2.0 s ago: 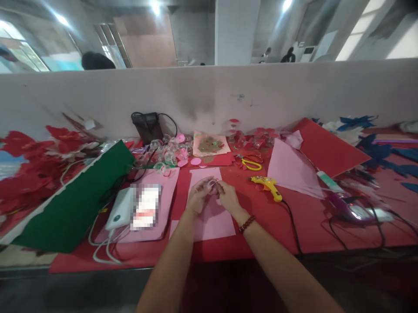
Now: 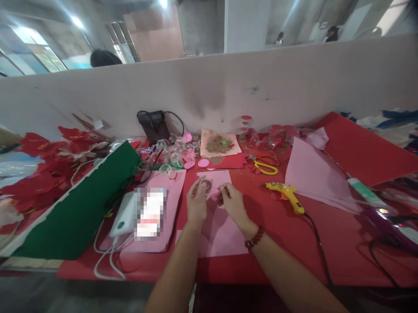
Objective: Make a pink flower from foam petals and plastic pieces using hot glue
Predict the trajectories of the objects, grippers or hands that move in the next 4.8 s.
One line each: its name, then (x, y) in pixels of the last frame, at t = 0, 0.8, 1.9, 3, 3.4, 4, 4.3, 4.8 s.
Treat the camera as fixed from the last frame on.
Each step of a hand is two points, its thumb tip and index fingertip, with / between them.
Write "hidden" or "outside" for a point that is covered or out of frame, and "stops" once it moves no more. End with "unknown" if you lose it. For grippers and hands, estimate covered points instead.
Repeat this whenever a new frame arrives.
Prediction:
yellow hot glue gun: (285, 191) (285, 191) (285, 191) (285, 190) (284, 183) (247, 186) (239, 183) (240, 181)
clear plastic piece: (206, 186) (211, 188) (204, 191) (210, 195) (213, 189) (209, 189) (208, 187) (209, 185)
left hand: (206, 183)/(205, 177) (216, 186)/(215, 179) (197, 180)/(206, 182) (209, 183)/(213, 180) (208, 181)/(214, 183) (204, 182)/(207, 177) (198, 179)/(208, 179) (204, 183)/(207, 179)
right hand: (221, 186)/(219, 192) (224, 190)/(220, 192) (228, 184)/(225, 187) (286, 200)/(292, 194) (278, 194)/(279, 189) (240, 195)/(243, 193) (232, 193)/(232, 196) (237, 188)/(232, 191)

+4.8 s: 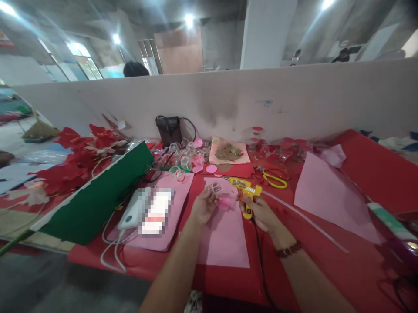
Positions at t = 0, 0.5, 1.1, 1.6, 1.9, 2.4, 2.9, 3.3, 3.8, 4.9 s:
right hand: (244, 197)/(238, 200) (236, 199)/(237, 208) (234, 200)/(239, 210) (234, 201)/(240, 211) (233, 201)/(239, 210) (234, 199)/(239, 208) (234, 200)/(239, 210) (234, 199)/(239, 210) (235, 199)/(239, 208) (233, 201)/(239, 212)

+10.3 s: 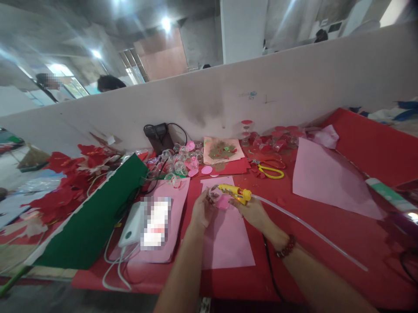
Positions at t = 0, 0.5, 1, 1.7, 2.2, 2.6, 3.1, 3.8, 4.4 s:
clear plastic piece: (214, 193) (213, 193) (214, 192) (214, 192) (209, 186) stops
left hand: (208, 188)/(213, 187) (207, 187)/(215, 188) (209, 187)/(214, 188) (210, 188)/(213, 187) (207, 190)/(202, 185) stops
right hand: (231, 200)/(233, 204) (231, 199)/(232, 202) (230, 200)/(234, 208) (228, 203)/(234, 210) (228, 204)/(235, 210) (229, 204)/(238, 213) (229, 202)/(238, 212) (230, 200)/(235, 207) (231, 199)/(236, 208)

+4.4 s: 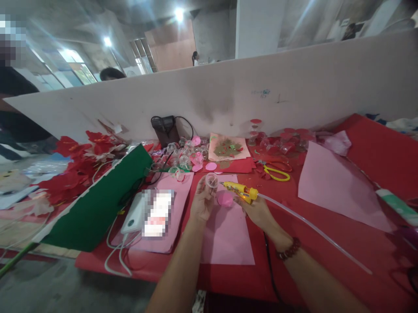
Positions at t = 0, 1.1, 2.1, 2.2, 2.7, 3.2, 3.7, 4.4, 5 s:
left hand: (212, 191)/(204, 179) (209, 185)/(210, 178) (206, 181)/(215, 183) (204, 181)/(215, 183) (202, 180)/(212, 182) (201, 180)/(210, 181) (201, 180)/(209, 180) stops
right hand: (235, 197)/(240, 206) (235, 196)/(241, 205) (235, 197)/(240, 205) (235, 197)/(239, 204) (234, 198)/(239, 204) (234, 199)/(239, 207) (233, 200)/(238, 206) (233, 200)/(235, 204) (231, 203)/(230, 201)

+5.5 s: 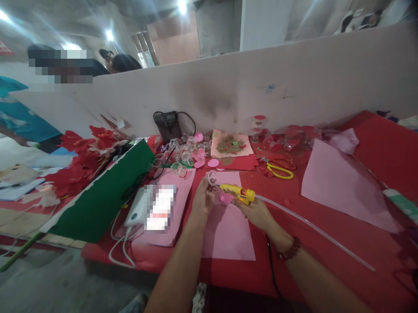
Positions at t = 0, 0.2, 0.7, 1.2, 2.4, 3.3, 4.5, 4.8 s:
yellow hot glue gun: (238, 193) (238, 193) (239, 193) (240, 192) (245, 187) (247, 186) (249, 185) (260, 182)
clear plastic piece: (212, 179) (213, 178) (215, 183) (217, 185) (223, 184) (221, 183) (215, 184) (218, 186)
left hand: (206, 176)/(210, 174) (206, 176)/(211, 175) (210, 178)/(211, 175) (213, 179)/(214, 177) (217, 182)/(222, 180) (214, 180)/(219, 178) (208, 177)/(215, 177) (221, 186)/(218, 180)
right hand: (232, 199)/(230, 197) (232, 200)/(230, 197) (232, 200)/(231, 198) (232, 199)/(233, 201) (238, 193)/(242, 200) (239, 192)/(244, 201) (242, 189)/(244, 200) (251, 184)/(252, 190)

